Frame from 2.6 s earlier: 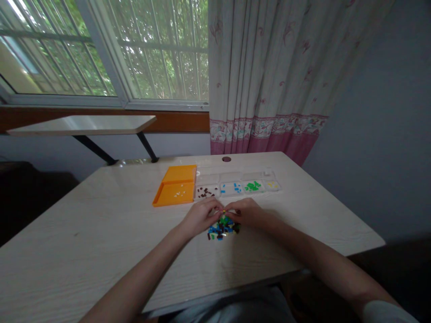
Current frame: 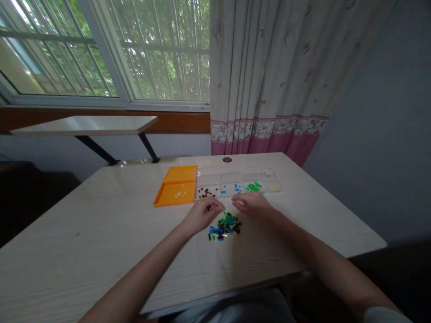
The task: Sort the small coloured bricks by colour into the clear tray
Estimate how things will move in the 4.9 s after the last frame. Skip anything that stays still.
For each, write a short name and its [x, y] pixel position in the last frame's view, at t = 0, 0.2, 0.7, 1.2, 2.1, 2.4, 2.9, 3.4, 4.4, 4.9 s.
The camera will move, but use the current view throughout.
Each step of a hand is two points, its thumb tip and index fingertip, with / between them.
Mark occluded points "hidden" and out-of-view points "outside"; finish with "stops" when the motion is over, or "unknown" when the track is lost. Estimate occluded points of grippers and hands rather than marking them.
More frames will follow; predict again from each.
small pale yellow brick: [224, 209] [225, 208] [226, 209] [234, 197] [261, 182] [276, 185] hidden hidden hidden hidden
small green brick: hidden hidden hidden hidden hidden hidden hidden [225, 209] [236, 197] [235, 200]
left hand: [222, 208]/[222, 210] [223, 207]/[223, 210] [225, 210]/[224, 211] [220, 214]/[226, 212] [216, 214]/[222, 215] [215, 215]/[222, 215] [216, 215]/[220, 215] [223, 211]/[223, 212] [218, 216]/[228, 215] [219, 215]/[223, 215]
right hand: [237, 201]/[235, 199] [227, 211]/[227, 208] [227, 211]/[227, 211] [235, 198]/[234, 198] [263, 184]/[262, 184] [277, 184]/[277, 185] [251, 191]/[249, 191] [229, 213]/[227, 209] [237, 197]/[236, 196] [236, 200]/[235, 198]

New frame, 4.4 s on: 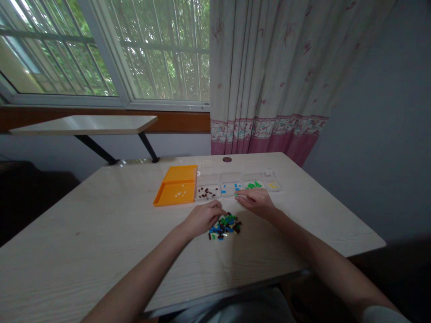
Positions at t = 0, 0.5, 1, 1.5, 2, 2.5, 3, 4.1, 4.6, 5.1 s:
small green brick: [236, 196] [234, 200] [253, 185] hidden hidden hidden hidden hidden hidden hidden
left hand: [218, 215]/[228, 215] [219, 215]/[223, 215] [219, 214]/[221, 216] [220, 214]/[222, 215] [223, 207]/[223, 210] [224, 208]/[224, 212] [221, 215]/[225, 217] [223, 207]/[224, 208] [221, 211]/[229, 210] [219, 213]/[222, 213]
right hand: [237, 197]/[236, 195] [236, 200]/[235, 198] [254, 186]/[252, 184] [231, 211]/[228, 211] [228, 210]/[227, 207] [229, 210]/[228, 208] [238, 195]/[237, 194] [230, 208]/[229, 207] [236, 199]/[235, 198] [242, 194]/[240, 193]

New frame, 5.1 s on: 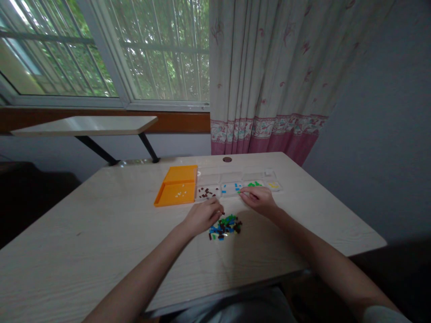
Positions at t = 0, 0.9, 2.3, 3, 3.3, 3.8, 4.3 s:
small dark brown brick: [223, 214] [224, 212] [217, 197] [206, 190] hidden hidden hidden
small dark brown brick: hidden hidden hidden [239, 222] [238, 216] [228, 209] [220, 201]
left hand: [219, 213]/[223, 213] [221, 213]/[223, 213] [216, 201]/[217, 198] [204, 192]/[204, 191] [207, 194]/[207, 192] [224, 212]/[227, 209] [218, 204]/[220, 201]
right hand: [242, 194]/[240, 193] [234, 204]/[232, 204] [238, 210]/[237, 209] [243, 222]/[240, 222] [241, 217]/[238, 217] [232, 210]/[231, 209] [236, 209]/[235, 209]

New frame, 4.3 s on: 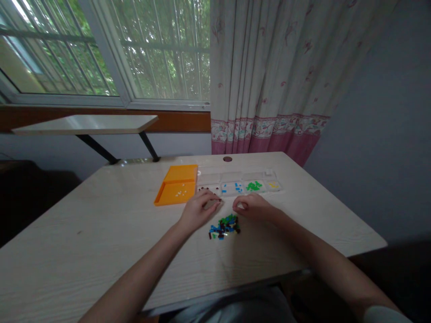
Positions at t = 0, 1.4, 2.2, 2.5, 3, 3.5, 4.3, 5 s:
small dark brown brick: hidden [228, 208] [217, 197] [209, 190] [203, 188] hidden hidden hidden
small blue brick: hidden hidden hidden hidden [231, 231] [231, 210] [224, 210] [238, 192]
left hand: [218, 203]/[220, 201] [227, 214]/[228, 210] [216, 201]/[217, 198] [209, 194]/[209, 192] [203, 189]/[201, 187] [207, 196]/[208, 194] [220, 211]/[222, 210] [210, 226]/[210, 227]
right hand: [236, 209]/[235, 208] [230, 208]/[230, 208] [232, 225]/[232, 222] [235, 235]/[231, 233] [236, 235]/[232, 233] [233, 213]/[233, 210] [226, 213]/[226, 207] [240, 193]/[238, 191]

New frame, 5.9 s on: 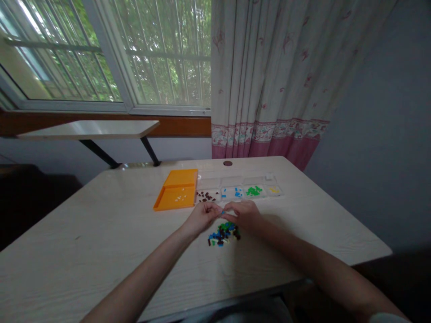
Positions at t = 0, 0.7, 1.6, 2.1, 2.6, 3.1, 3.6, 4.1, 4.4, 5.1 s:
small blue brick: [223, 213] [232, 203] [237, 190] hidden hidden hidden hidden hidden hidden hidden
small blue brick: hidden hidden hidden [221, 212] [233, 198] [236, 196] [237, 190] hidden hidden hidden
small blue brick: hidden hidden hidden hidden hidden hidden hidden [221, 214] [223, 214] [238, 195]
left hand: [225, 208]/[222, 214] [212, 233]/[210, 234] [218, 224]/[217, 225] [223, 214]/[219, 212] [217, 226]/[214, 226] [213, 236]/[210, 235] [218, 223]/[214, 223] [218, 216]/[216, 220] [219, 216]/[220, 220] [211, 227]/[210, 228]
right hand: [223, 216]/[225, 211] [233, 205]/[233, 203] [238, 192]/[237, 189] [226, 214]/[223, 212] [235, 202]/[233, 201] [238, 198]/[236, 197] [239, 190]/[238, 190] [225, 216]/[225, 215] [225, 215]/[224, 215] [239, 198]/[237, 194]

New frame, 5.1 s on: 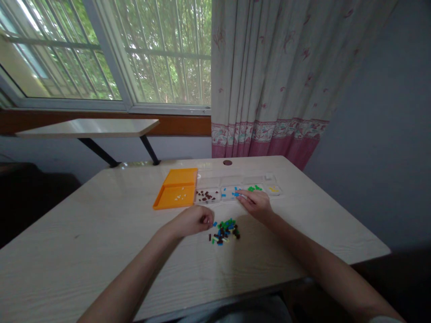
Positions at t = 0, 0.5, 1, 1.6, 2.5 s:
small blue brick: [215, 224] [216, 223] [218, 219] [220, 213] [238, 193]
left hand: [211, 226]/[210, 227] [216, 228]/[218, 225] [214, 217]/[219, 219] [221, 210]/[215, 209] [215, 242]/[216, 242]
right hand: [239, 197]/[236, 193] [239, 196]/[237, 192] [240, 189]/[239, 184] [223, 216]/[221, 212] [240, 196]/[239, 192]

